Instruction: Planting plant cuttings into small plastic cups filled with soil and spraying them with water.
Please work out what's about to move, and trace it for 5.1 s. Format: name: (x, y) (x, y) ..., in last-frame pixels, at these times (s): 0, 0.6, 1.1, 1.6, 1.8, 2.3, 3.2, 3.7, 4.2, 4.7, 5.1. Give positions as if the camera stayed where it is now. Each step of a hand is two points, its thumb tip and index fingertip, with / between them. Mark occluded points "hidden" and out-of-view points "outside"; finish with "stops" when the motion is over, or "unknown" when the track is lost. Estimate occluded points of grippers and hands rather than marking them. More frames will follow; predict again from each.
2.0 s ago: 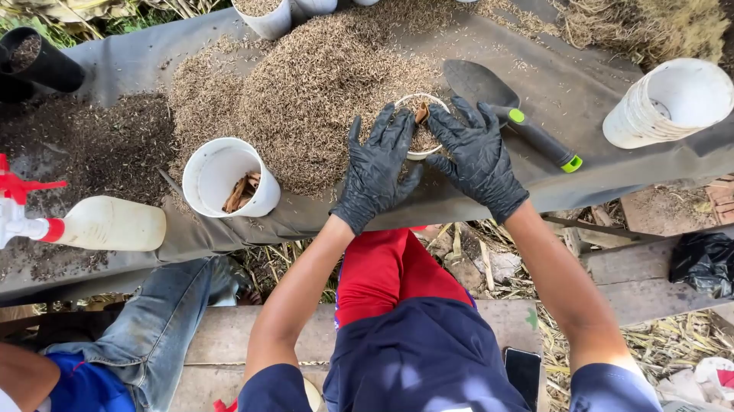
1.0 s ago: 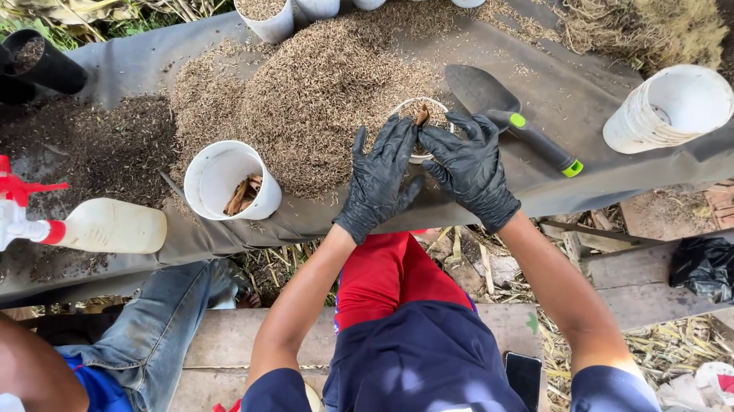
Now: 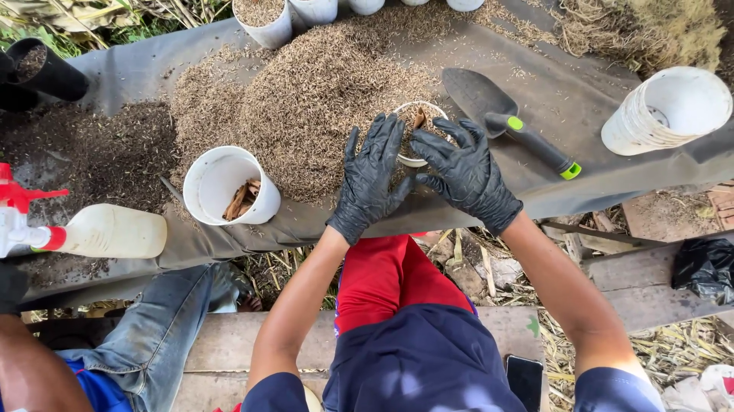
left hand: (412, 175)/(405, 122) (422, 180)/(408, 123) (423, 174)/(416, 111) (434, 164)/(422, 104) (433, 151)/(416, 100) (432, 170)/(422, 102) (428, 172)/(415, 104) (425, 169)/(413, 100) stops
right hand: (414, 178)/(410, 142) (411, 183)/(406, 149) (419, 174)/(427, 137) (417, 168)/(422, 114) (419, 169)/(422, 116) (422, 164)/(424, 103) (419, 170)/(417, 119) (419, 168)/(419, 105) (415, 162)/(415, 100) (418, 160)/(418, 102) (421, 156)/(420, 102)

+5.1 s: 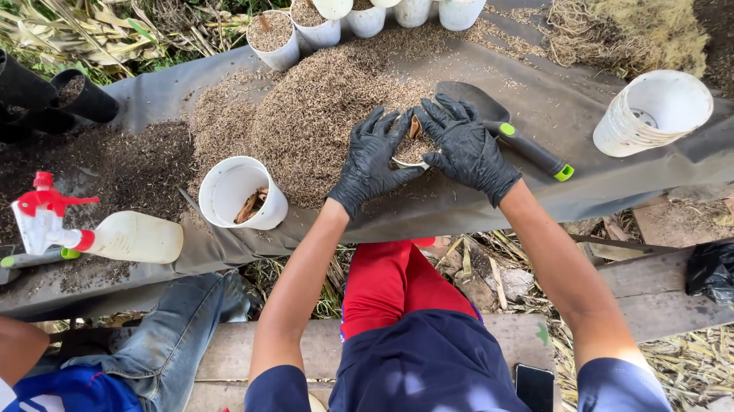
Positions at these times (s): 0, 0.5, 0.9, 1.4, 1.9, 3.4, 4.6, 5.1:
left hand: (423, 172)/(412, 112) (423, 171)/(408, 108) (422, 171)/(402, 108) (425, 171)/(409, 114) (426, 172)/(413, 118) (419, 167)/(399, 117) (412, 176)/(413, 144) (405, 171)/(394, 125)
right hand: (418, 161)/(415, 111) (416, 160)/(414, 115) (417, 155)/(416, 112) (418, 157)/(413, 113) (424, 153)/(410, 114) (415, 166)/(421, 114) (425, 168)/(415, 148) (420, 167)/(408, 152)

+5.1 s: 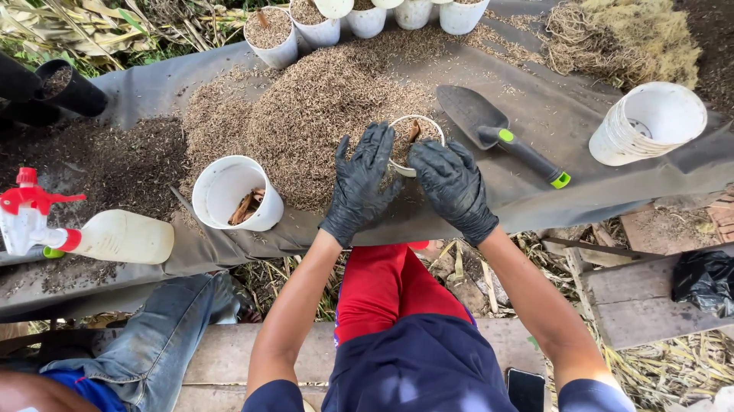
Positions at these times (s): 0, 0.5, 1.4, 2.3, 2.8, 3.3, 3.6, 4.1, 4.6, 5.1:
white plastic cup with soil and a cutting: (414, 147) (414, 147) (414, 147) (414, 147) (414, 147) (384, 152) (302, 72) (274, 13) (274, 3) (275, 2)
left hand: (405, 176)/(395, 129) (408, 185)/(402, 129) (416, 180)/(411, 128) (415, 183)/(406, 119) (428, 179)/(383, 112) (410, 172)/(355, 112) (340, 79)/(249, 50) (300, 11)/outside (300, 5)/outside (302, 7)/outside
right hand: (419, 173)/(408, 157) (407, 176)/(400, 152) (420, 174)/(421, 131) (430, 193)/(455, 146) (425, 170)/(454, 121) (403, 179)/(428, 133) (435, 172)/(456, 138) (441, 167)/(450, 149) (444, 166)/(445, 157) (450, 163)/(445, 158)

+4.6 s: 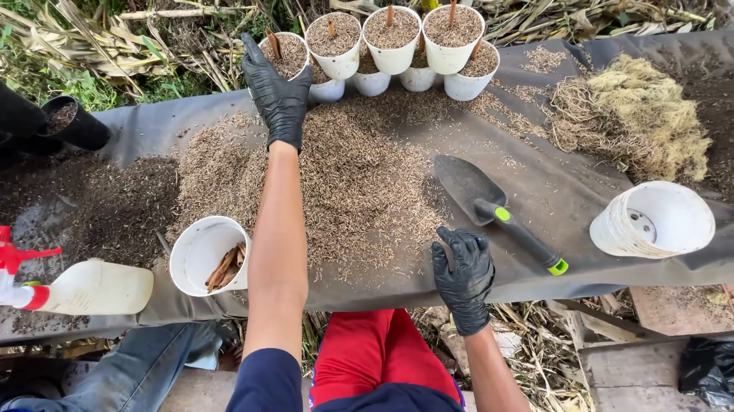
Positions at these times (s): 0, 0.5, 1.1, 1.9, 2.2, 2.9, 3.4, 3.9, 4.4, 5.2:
white spray bottle with red trigger: (76, 290) (76, 290) (76, 290) (76, 290) (76, 290) (76, 290) (99, 295) (102, 339) (314, 365) (490, 376)
left hand: (310, 64)/(239, 33) (311, 63)/(242, 35) (309, 64)/(244, 40) (309, 78)/(212, 73) (287, 290)/(280, 304) (63, 290)/(4, 325) (83, 286)/(80, 295) (70, 321)/(44, 332) (312, 364)/(304, 347) (368, 352)/(370, 333)
right hand: (440, 240)/(442, 231) (446, 239)/(442, 232) (447, 238)/(443, 235) (447, 241)/(453, 241) (444, 238)/(444, 241) (444, 237)/(446, 241) (448, 241)/(454, 237) (444, 237)/(445, 235) (393, 328)/(423, 273) (485, 354)/(474, 324)

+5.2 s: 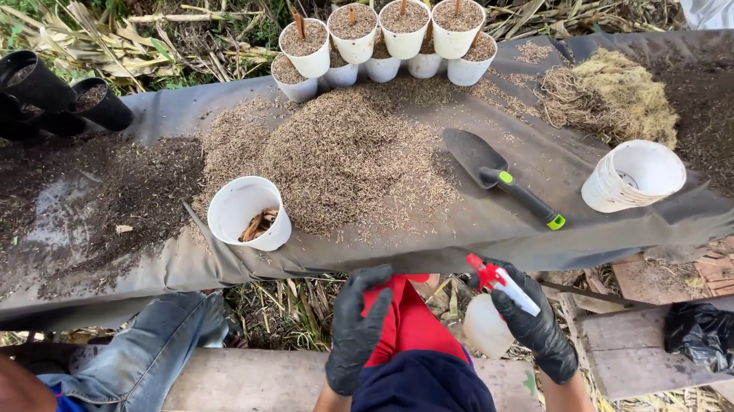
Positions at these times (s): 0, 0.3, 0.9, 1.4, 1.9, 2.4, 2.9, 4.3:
white spray bottle with red trigger: (497, 311) (501, 308) (522, 306) (555, 301) (536, 263) (511, 250) (474, 253) (512, 235)
left hand: (389, 288)/(390, 272) (365, 298)/(370, 290) (355, 294)/(360, 283) (351, 294)/(355, 283) (346, 295)/(350, 283) (340, 293)/(345, 282) (341, 289)/(344, 277) (340, 219)/(340, 216)
right hand: (493, 286)/(480, 267) (504, 293)/(490, 261) (543, 276)/(521, 275) (600, 279)/(592, 245) (579, 229)/(578, 207) (547, 216)/(542, 188) (495, 216)/(490, 187) (566, 189)/(554, 158)

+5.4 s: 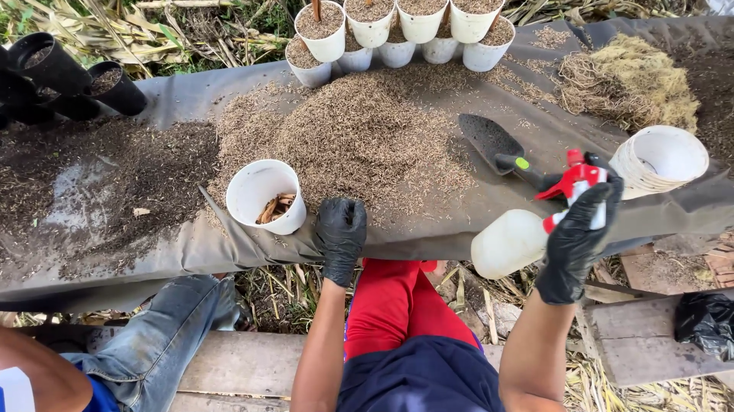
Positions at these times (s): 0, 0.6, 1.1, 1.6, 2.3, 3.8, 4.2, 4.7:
white spray bottle with red trigger: (529, 232) (472, 243) (513, 229) (502, 226) (527, 221) (554, 202) (525, 209) (507, 264)
right hand: (607, 185)/(587, 162) (503, 183)/(483, 153) (582, 179)/(569, 156) (530, 176)/(527, 155) (618, 164)/(598, 140) (641, 137)/(609, 138) (590, 147)/(570, 122) (514, 217)/(489, 184)

